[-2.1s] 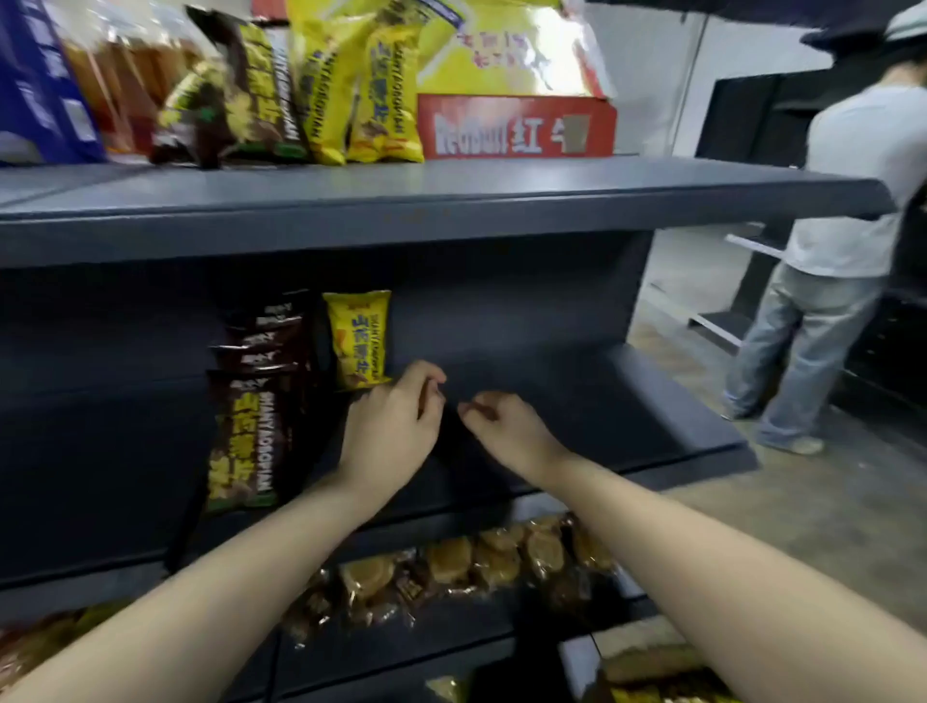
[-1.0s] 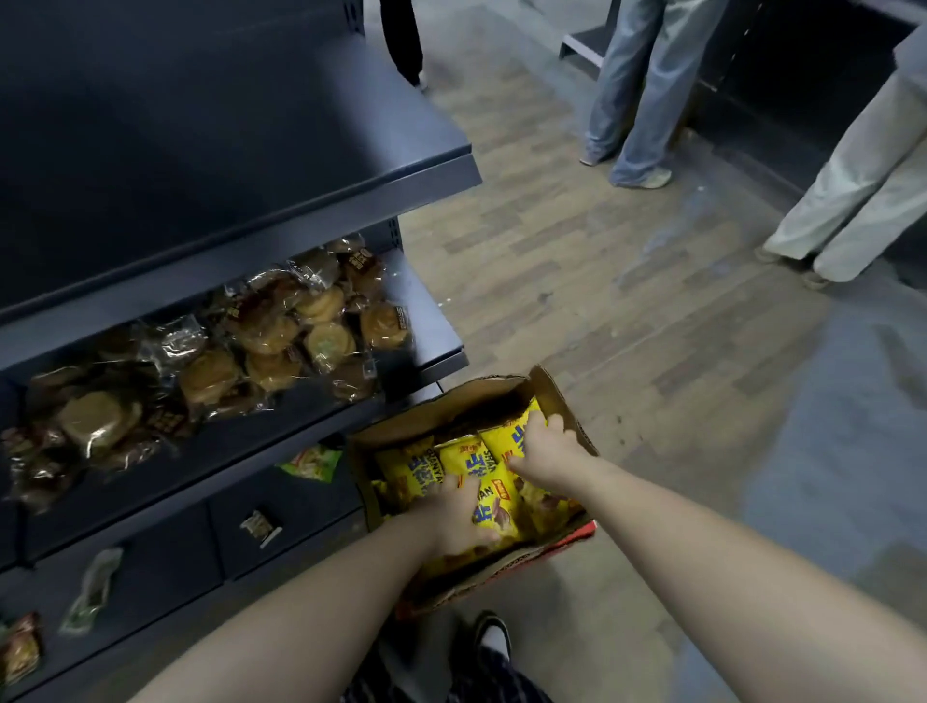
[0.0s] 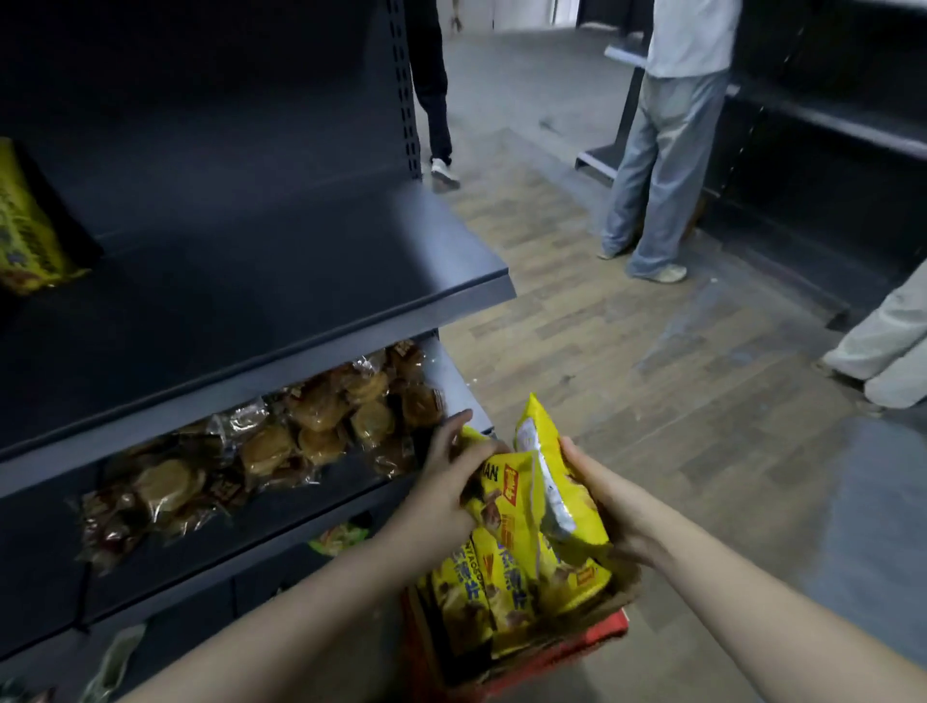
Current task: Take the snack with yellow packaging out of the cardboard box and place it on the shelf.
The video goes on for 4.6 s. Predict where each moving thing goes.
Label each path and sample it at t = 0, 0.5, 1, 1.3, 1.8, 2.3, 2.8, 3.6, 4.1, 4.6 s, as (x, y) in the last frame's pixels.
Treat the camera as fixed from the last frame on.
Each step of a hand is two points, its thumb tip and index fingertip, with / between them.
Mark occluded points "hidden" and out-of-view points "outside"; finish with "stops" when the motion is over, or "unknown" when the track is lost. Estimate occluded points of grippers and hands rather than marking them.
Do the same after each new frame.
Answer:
yellow snack bag: (562, 486) (503, 358) (236, 242) (125, 282) (28, 282) (33, 238) (53, 238) (33, 211) stops
yellow snack bag: (501, 515) (413, 340) (56, 280) outside outside outside outside outside (16, 264) (31, 262)
left hand: (481, 502)/(520, 455) (400, 368)/(453, 221) (77, 147)/(60, 114) outside outside outside outside outside outside (61, 242)/outside
right hand: (555, 440)/(520, 469) (470, 248)/(380, 273) (152, 125)/(160, 193) outside/(75, 166) outside outside outside (108, 237)/(98, 252) (108, 255)/(81, 270) (84, 241)/(65, 252)

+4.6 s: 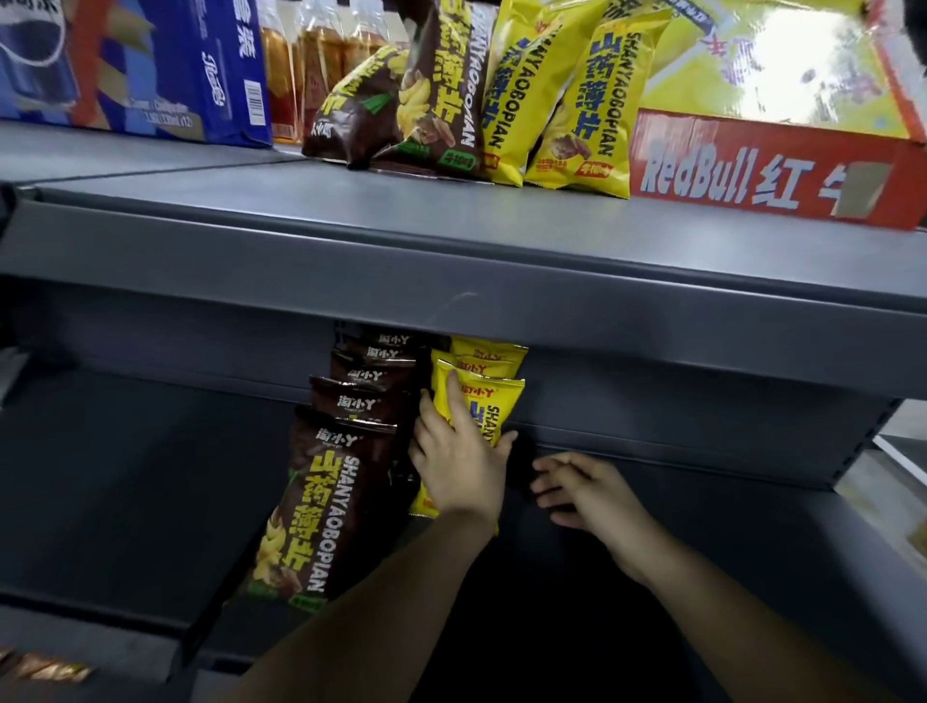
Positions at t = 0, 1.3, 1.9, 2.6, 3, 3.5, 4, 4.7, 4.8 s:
yellow snack bag: (471, 435) (456, 441) (453, 436) (452, 421) stops
left hand: (522, 445)/(447, 381) (474, 451)/(415, 439) (515, 477)/(454, 405) outside outside outside outside outside outside
right hand: (551, 461)/(530, 464) (468, 356)/(474, 381) (527, 390)/(525, 404) outside outside outside outside outside outside

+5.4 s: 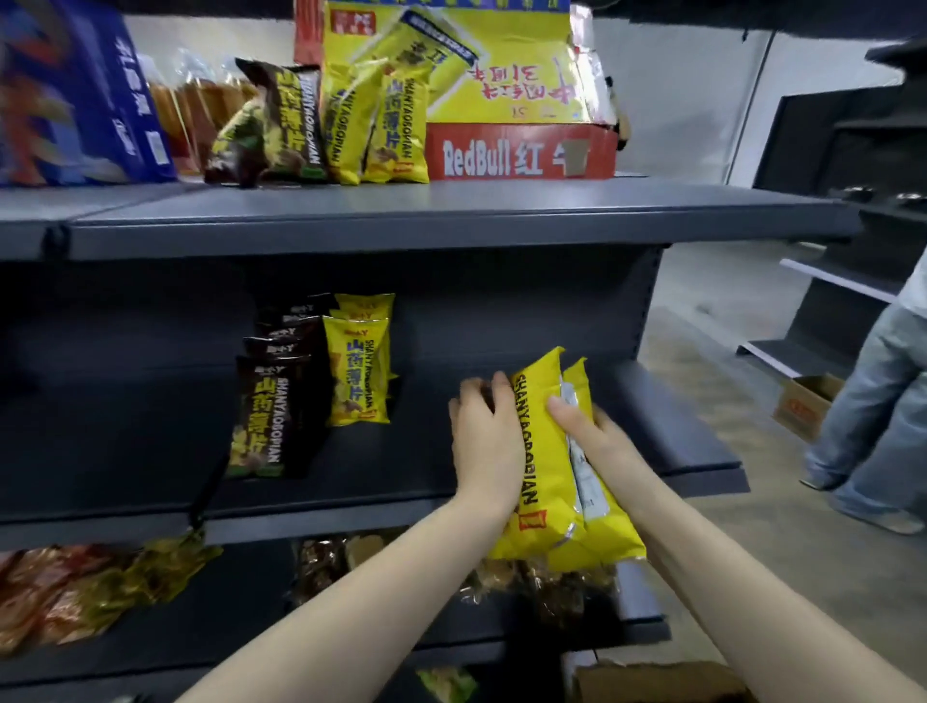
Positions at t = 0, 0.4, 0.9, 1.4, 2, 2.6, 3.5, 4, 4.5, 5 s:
yellow snack bag: (594, 478) (485, 418) (391, 400) (370, 385) (347, 374) (340, 379) (340, 338) stops
yellow snack bag: (536, 461) (443, 418) (359, 403) (281, 352) (248, 349) (246, 356) (343, 394) (345, 393) stops
left hand: (500, 370)/(507, 381) (472, 359)/(460, 337) (380, 338)/(377, 332) (293, 300)/(278, 287) (249, 307)/(233, 286) (251, 312)/(235, 290) (378, 377)/(330, 355) (379, 380)/(324, 354) (359, 368)/(324, 358) (351, 377)/(324, 346)
right hand: (543, 399)/(533, 392) (476, 354)/(470, 352) (372, 346)/(372, 327) (359, 346)/(385, 329) (324, 357)/(367, 336) (320, 429)/(342, 363) (421, 413)/(426, 387) (344, 448)/(373, 396) (331, 447)/(357, 375) (333, 438)/(382, 356)

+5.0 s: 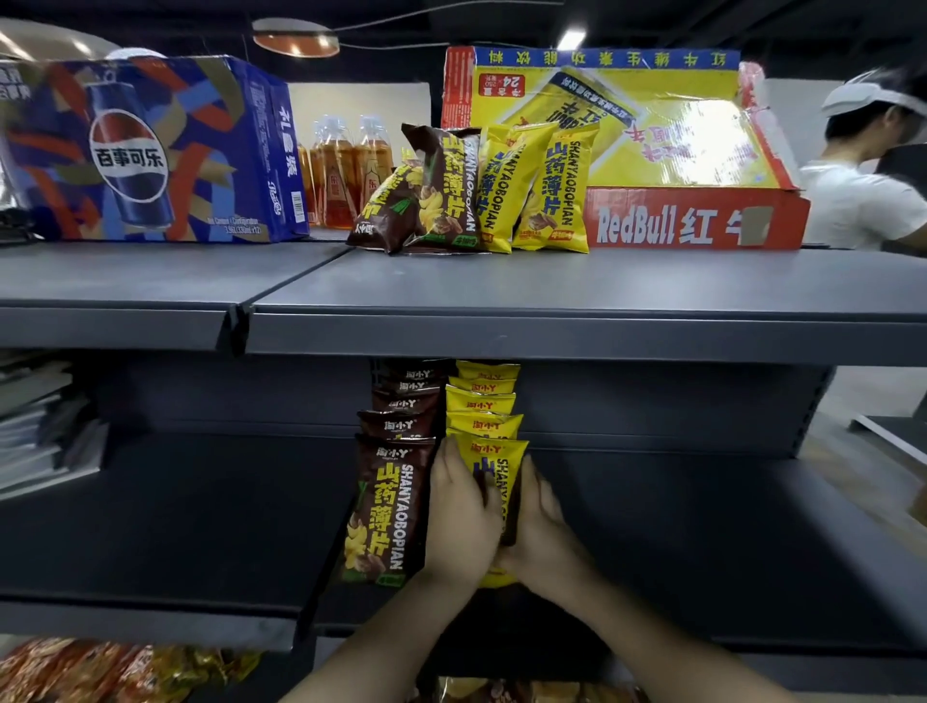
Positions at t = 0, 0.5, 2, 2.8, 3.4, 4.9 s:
left hand: (489, 474)/(457, 431) (431, 544)/(427, 476) outside outside outside outside
right hand: (466, 548)/(520, 447) (465, 587)/(471, 471) outside outside outside outside/(870, 679)

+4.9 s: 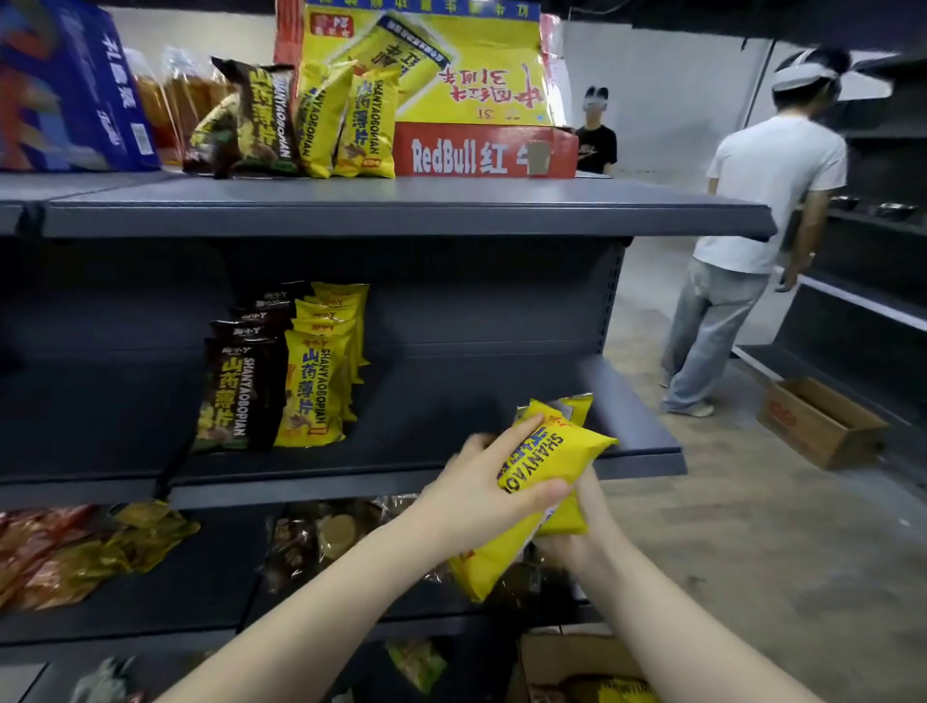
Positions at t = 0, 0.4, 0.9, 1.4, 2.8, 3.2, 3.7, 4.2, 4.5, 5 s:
yellow snack bag: (565, 457) (500, 472) (440, 420) (476, 368) (448, 362) (394, 324) (396, 331) (399, 338) (391, 330) (395, 342)
yellow snack bag: (524, 496) (463, 427) (404, 416) (419, 362) (395, 325) (397, 294) stops
left hand: (567, 483)/(551, 412) (481, 430)/(404, 361) (395, 371)/(378, 369) (429, 341)/(389, 296) (407, 314)/(402, 283) (388, 329)/(390, 306) unknown
right hand: (550, 434)/(510, 437) (504, 388)/(441, 410) (406, 367)/(416, 371) (455, 329)/(486, 318) (421, 335)/(465, 309) (390, 317)/(419, 302) unknown

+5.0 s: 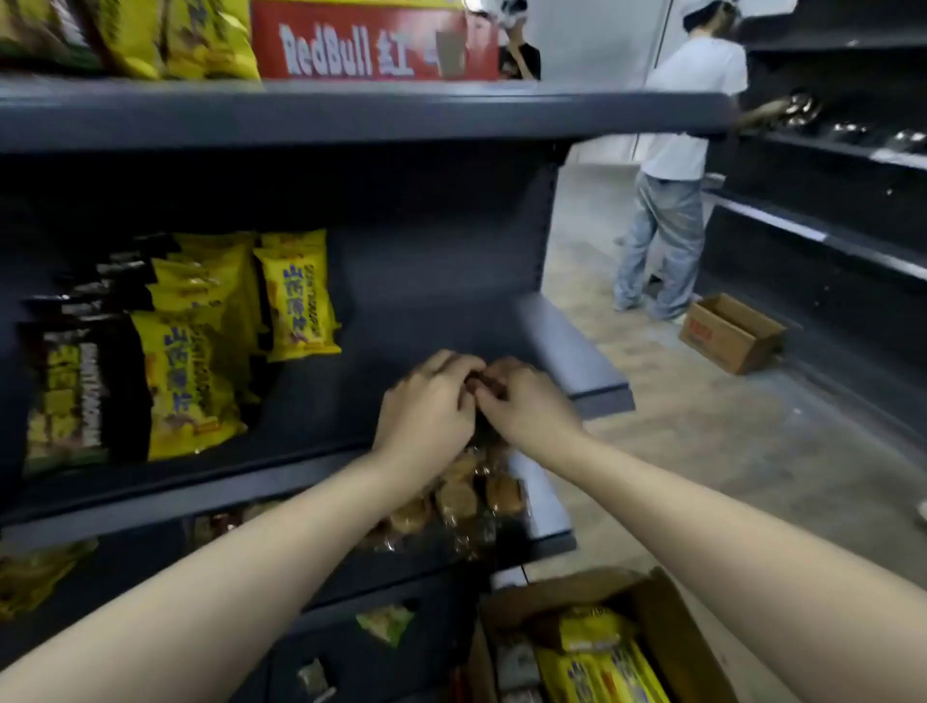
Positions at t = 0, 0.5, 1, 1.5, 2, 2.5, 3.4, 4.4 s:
yellow snack bag: (579, 680) (579, 680) outside outside (589, 689) (609, 519) (312, 372) (109, 292)
yellow snack bag: (634, 675) (634, 675) (634, 696) outside (656, 693) (648, 521) (364, 374) (289, 317)
left hand: (460, 389)/(481, 365) (547, 603)/(556, 606) (582, 696)/(581, 698) (594, 687)/(563, 698) (576, 638)/(594, 659) (588, 451)/(584, 452) (321, 316)/(314, 299) (113, 246)/(93, 216)
right hand: (471, 381)/(482, 389) (613, 557)/(628, 565) (622, 679)/(642, 662) (599, 690)/(637, 663) (620, 654)/(624, 670) (628, 484)/(594, 485) (335, 330)/(358, 309) (258, 303)/(320, 271)

